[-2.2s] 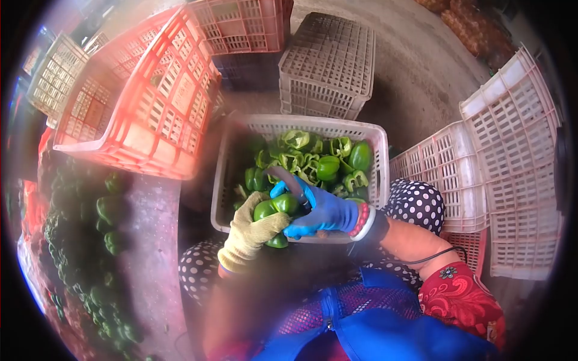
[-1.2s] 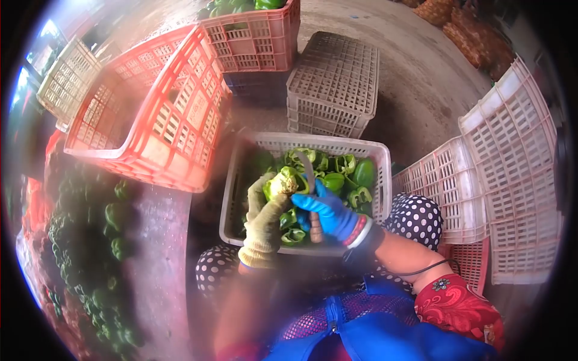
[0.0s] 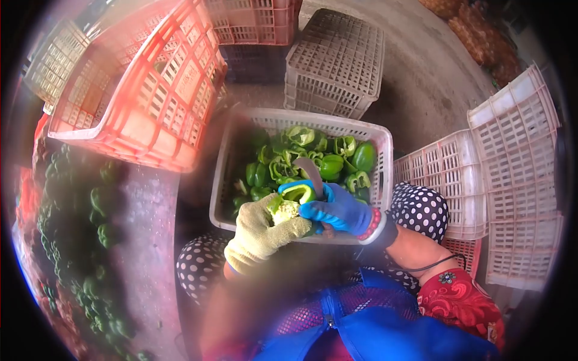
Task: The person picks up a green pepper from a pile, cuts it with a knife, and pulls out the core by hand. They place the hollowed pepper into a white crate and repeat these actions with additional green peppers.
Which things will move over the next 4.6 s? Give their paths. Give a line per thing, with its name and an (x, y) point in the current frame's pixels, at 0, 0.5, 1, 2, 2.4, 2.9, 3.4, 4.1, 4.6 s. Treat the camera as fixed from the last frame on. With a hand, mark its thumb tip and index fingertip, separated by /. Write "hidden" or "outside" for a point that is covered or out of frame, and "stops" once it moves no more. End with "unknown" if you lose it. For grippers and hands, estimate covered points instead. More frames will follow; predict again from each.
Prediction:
curved knife with wooden handle: (319, 190) (317, 184) (306, 179) (322, 168) (305, 186) (311, 181) (314, 187) (377, 139) (404, 139)
green bell pepper: (291, 202) (292, 192) (289, 180) (296, 212) (288, 212) (261, 211) hidden hidden hidden
left hand: (309, 226)/(301, 204) (280, 180)/(293, 180) (271, 175)/(276, 175) (297, 207)/(303, 206) (306, 212)/(293, 201) (283, 208)/(253, 197) (182, 331)/(169, 330) (286, 164)/(286, 144) (325, 184)/(303, 156)
right hand: (300, 212)/(284, 194) (292, 189)/(288, 193) (283, 204)/(282, 150) (302, 182)/(298, 165) (290, 199)/(290, 198) (297, 181)/(286, 181) (305, 203)/(292, 176) (365, 134)/(355, 135) (397, 135)/(380, 132)

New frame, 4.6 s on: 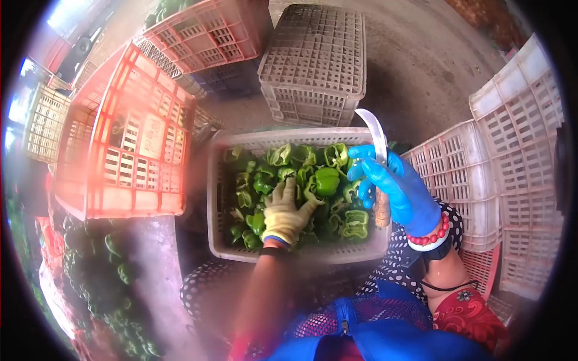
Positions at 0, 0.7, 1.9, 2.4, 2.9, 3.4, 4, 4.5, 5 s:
curved knife with wooden handle: (381, 162) (367, 166) (394, 166) (404, 158) (410, 156) (402, 161) (385, 167) (353, 175) (299, 207)
left hand: (315, 205)/(289, 178) (247, 155)/(237, 150) (351, 238)/(345, 212) (360, 220)/(357, 204) (365, 240)/(362, 224) (371, 241)/(371, 229) (308, 188)/(293, 161) (309, 210)/(293, 188) (127, 251)/(132, 247)
right hand: (369, 163)/(353, 156) (352, 178)/(342, 164) (379, 168)/(369, 157) (390, 158)/(378, 150) (395, 160)/(389, 149) (392, 160)/(382, 146) (368, 169)/(362, 159) (339, 181)/(332, 166) (294, 193)/(287, 201)

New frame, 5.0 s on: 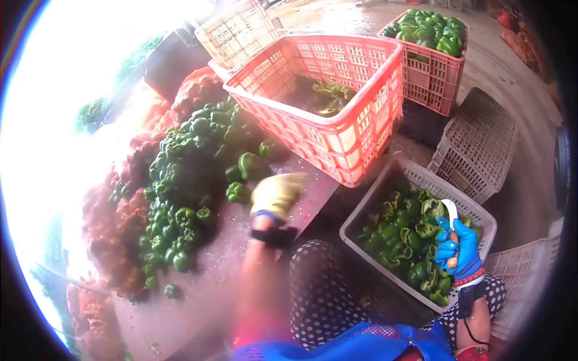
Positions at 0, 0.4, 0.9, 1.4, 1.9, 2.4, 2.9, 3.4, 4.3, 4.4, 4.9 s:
curved knife with wooden handle: (452, 230) (451, 223) (420, 237) (429, 246) (423, 239) (425, 240) (426, 247) (448, 230) (435, 223) (431, 229) (442, 234)
green bell pepper: (238, 192) (245, 184) (348, 212) (423, 227) (416, 226) (421, 226) (411, 205) (426, 231) (411, 212) (419, 216) (426, 237)
left hand: (302, 177)/(303, 178) (251, 183)/(234, 180) (357, 224)/(354, 202) (434, 242)/(420, 216) (423, 240)/(405, 205) (429, 234)/(413, 212) (419, 212)/(400, 190) (429, 236)/(428, 220) (396, 203)/(410, 195) (406, 210)/(411, 200) (428, 243)/(425, 225)
right hand: (456, 219)/(448, 222) (453, 212)/(444, 215) (407, 249)/(410, 228) (429, 252)/(438, 219) (416, 247)/(417, 224) (418, 248)/(420, 231) (416, 253)/(423, 234) (433, 231)/(429, 223) (433, 214)/(421, 213) (424, 225)/(414, 220) (422, 256)/(429, 221)

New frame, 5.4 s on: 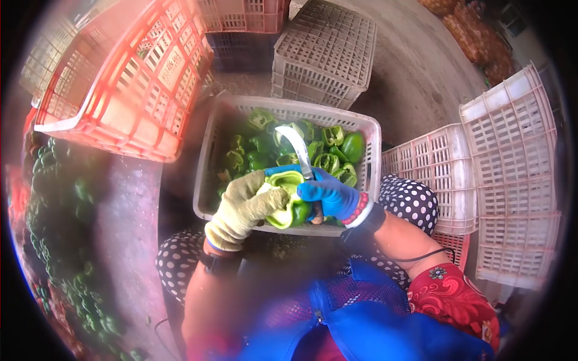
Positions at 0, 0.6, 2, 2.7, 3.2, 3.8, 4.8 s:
curved knife with wooden handle: (306, 171) (308, 169) (305, 146) (270, 186) (298, 170) (315, 159) (286, 175)
green bell pepper: (286, 199) (288, 185) hidden hidden hidden hidden hidden
large green bell pepper: (85, 189) (85, 189) (79, 186) (153, 213) (270, 188) (252, 184) (265, 175)
left hand: (288, 193)/(292, 183) (284, 167)/(287, 173) (86, 180)/(79, 190) (124, 206)/(163, 177) (267, 201)/(274, 172) (255, 187)/(246, 175) (276, 189)/(250, 184)
right hand: (299, 188)/(273, 180) (290, 179)/(277, 165) (307, 133)/(288, 140) (250, 211)/(238, 178) (287, 185)/(275, 157) (301, 154)/(294, 158) (289, 188)/(295, 179)

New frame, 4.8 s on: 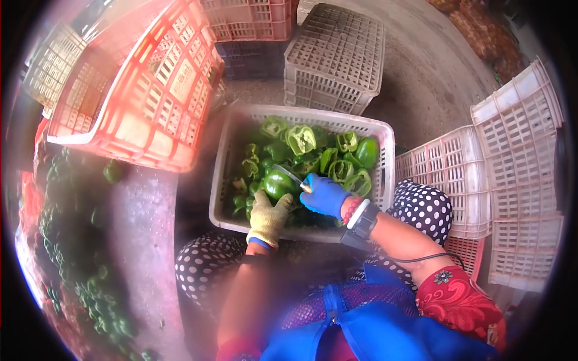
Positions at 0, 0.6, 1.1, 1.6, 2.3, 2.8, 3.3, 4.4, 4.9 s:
curved knife with wooden handle: (300, 183) (301, 182) (299, 193) (304, 187) (317, 173) (335, 172) (342, 147) (315, 177) (324, 187)
large green bell pepper: (279, 184) (280, 184) (282, 183) (273, 177) (292, 189) (291, 209) (259, 179) (294, 198) (301, 214)
pale pepper core with seeds: hidden hidden hidden hidden hidden (294, 209) (263, 176) (292, 195) (293, 203)
left hand: (290, 197)/(265, 192) (289, 198)/(268, 194) (287, 188)/(272, 186) (282, 180)/(252, 167) (309, 209)/(271, 167) (288, 223)/(286, 172) (274, 191)/(246, 159) (300, 208)/(282, 182) (311, 218)/(298, 192)
right hand: (303, 196)/(309, 186) (303, 196)/(307, 194) (301, 203)/(305, 196) (298, 204)/(302, 189) (301, 201)/(293, 157) (324, 193)/(301, 168) (321, 150)/(327, 143) (302, 200)/(295, 176) (309, 208)/(294, 189)

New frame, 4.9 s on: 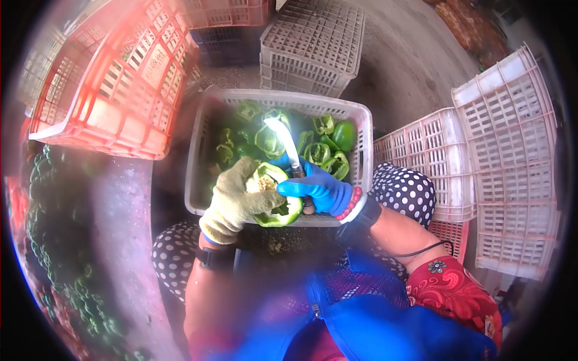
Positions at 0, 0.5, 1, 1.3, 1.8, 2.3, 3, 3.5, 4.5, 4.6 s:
curved knife with wooden handle: (296, 167) (313, 146) (305, 132) (287, 152) (285, 155) (289, 167) (288, 158) (296, 151) (285, 156) (291, 149)
large green bell pepper: (274, 196) (292, 184) (325, 122) stops
pale pepper core with seeds: (265, 184) (225, 175) (250, 173) (266, 175) (271, 163) (271, 187) (268, 177) (271, 163) (261, 169) (257, 160)
left hand: (283, 199)/(270, 173) (200, 155)/(232, 156) (231, 147)/(259, 160) (234, 150)/(277, 163) (258, 156)/(264, 166) (259, 155)/(269, 162) (252, 157)/(264, 162) (237, 148)/(254, 164) (234, 153)/(254, 152) (223, 150)/(245, 148)
right hand: (280, 188)/(266, 171) (302, 164)/(280, 150) (288, 141)/(281, 135) (271, 165)/(261, 157) (265, 171)/(266, 158) (270, 177)/(266, 170) (269, 163)/(262, 159) (287, 140)/(268, 145) (265, 162)/(260, 153) (274, 151)/(267, 143)

